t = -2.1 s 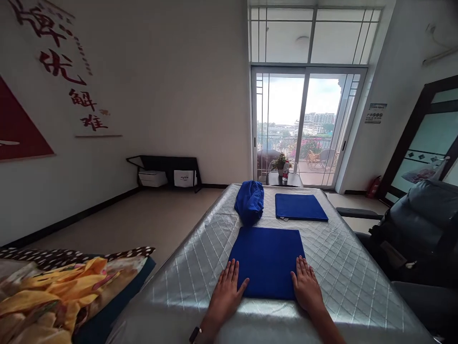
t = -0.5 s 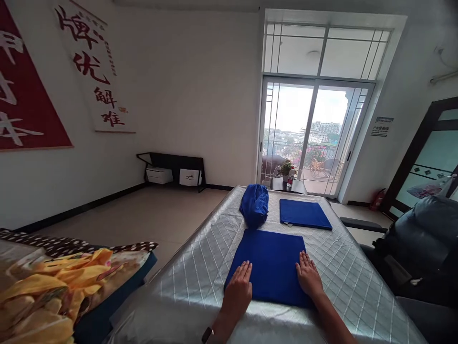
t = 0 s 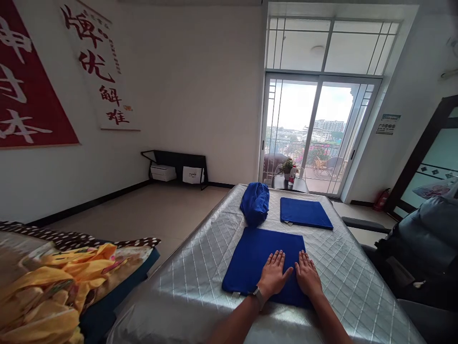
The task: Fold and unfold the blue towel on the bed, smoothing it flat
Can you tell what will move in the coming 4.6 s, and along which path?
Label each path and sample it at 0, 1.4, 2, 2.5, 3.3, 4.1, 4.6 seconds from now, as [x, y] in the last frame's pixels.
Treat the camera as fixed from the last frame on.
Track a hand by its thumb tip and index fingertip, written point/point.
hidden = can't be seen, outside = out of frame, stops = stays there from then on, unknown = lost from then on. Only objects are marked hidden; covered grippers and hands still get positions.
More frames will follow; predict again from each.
left hand: [289, 268]/[286, 253] [295, 259]/[292, 248] [253, 248]/[248, 238] [254, 248]/[248, 238] [288, 251]/[285, 242] [256, 236]/[253, 229] [254, 235]/[249, 228]
right hand: [297, 267]/[299, 255] [297, 258]/[299, 247] [296, 257]/[300, 247] [294, 244]/[297, 235] stops

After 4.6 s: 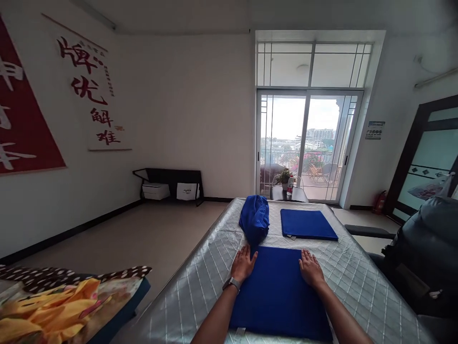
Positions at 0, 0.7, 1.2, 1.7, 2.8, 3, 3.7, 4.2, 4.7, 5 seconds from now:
left hand: [256, 254]/[251, 246] [279, 259]/[274, 250] [280, 269]/[275, 258] [260, 267]/[252, 256] [297, 259]/[293, 251] [275, 257]/[271, 249] [258, 255]/[254, 247] [295, 267]/[291, 256] [265, 266]/[259, 255] [254, 267]/[247, 256]

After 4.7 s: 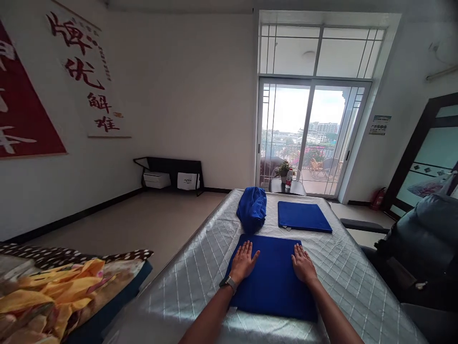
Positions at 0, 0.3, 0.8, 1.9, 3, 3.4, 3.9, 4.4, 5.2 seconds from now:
left hand: [259, 253]/[254, 243] [248, 254]/[242, 244] [254, 253]/[248, 243] [246, 274]/[238, 259] [251, 293]/[243, 271] [246, 298]/[236, 274] [256, 297]/[246, 275] [285, 275]/[279, 260] [246, 273]/[236, 258]
right hand: [293, 257]/[295, 247] [294, 258]/[296, 247] [294, 270]/[297, 258] [295, 274]/[296, 260] [296, 296]/[299, 278] [299, 291]/[302, 275] [295, 278]/[298, 265] [295, 279]/[298, 265] [294, 267]/[297, 255]

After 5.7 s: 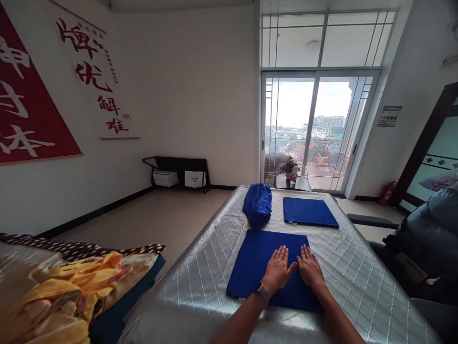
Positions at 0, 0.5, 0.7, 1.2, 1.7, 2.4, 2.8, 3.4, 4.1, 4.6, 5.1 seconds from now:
left hand: [292, 262]/[287, 249] [266, 252]/[258, 241] [256, 252]/[248, 242] [256, 252]/[249, 241] [287, 244]/[282, 236] [260, 238]/[257, 231] [258, 237]/[254, 229] [301, 246]/[296, 238] [254, 239]/[249, 233] [255, 291]/[262, 277] unknown
right hand: [299, 260]/[301, 248] [298, 258]/[302, 248] [298, 258]/[302, 248] [298, 245]/[300, 236] stops

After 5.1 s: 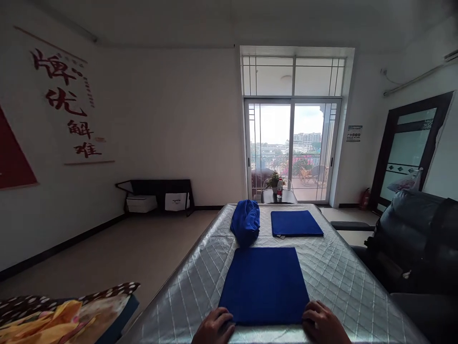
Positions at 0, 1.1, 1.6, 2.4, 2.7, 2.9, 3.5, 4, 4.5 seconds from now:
blue towel with white tag: [266, 282] [264, 284] [261, 277] [293, 284] [301, 269] [302, 260] [293, 204] [294, 220] [293, 220]
right hand: [307, 321]/[300, 325] [307, 314]/[302, 314] [304, 292]/[300, 289] [351, 276]/[343, 262] [356, 252]/[349, 241] [334, 226]/[331, 225] [319, 211]/[318, 210] [319, 232]/[317, 231] [311, 233]/[310, 227]

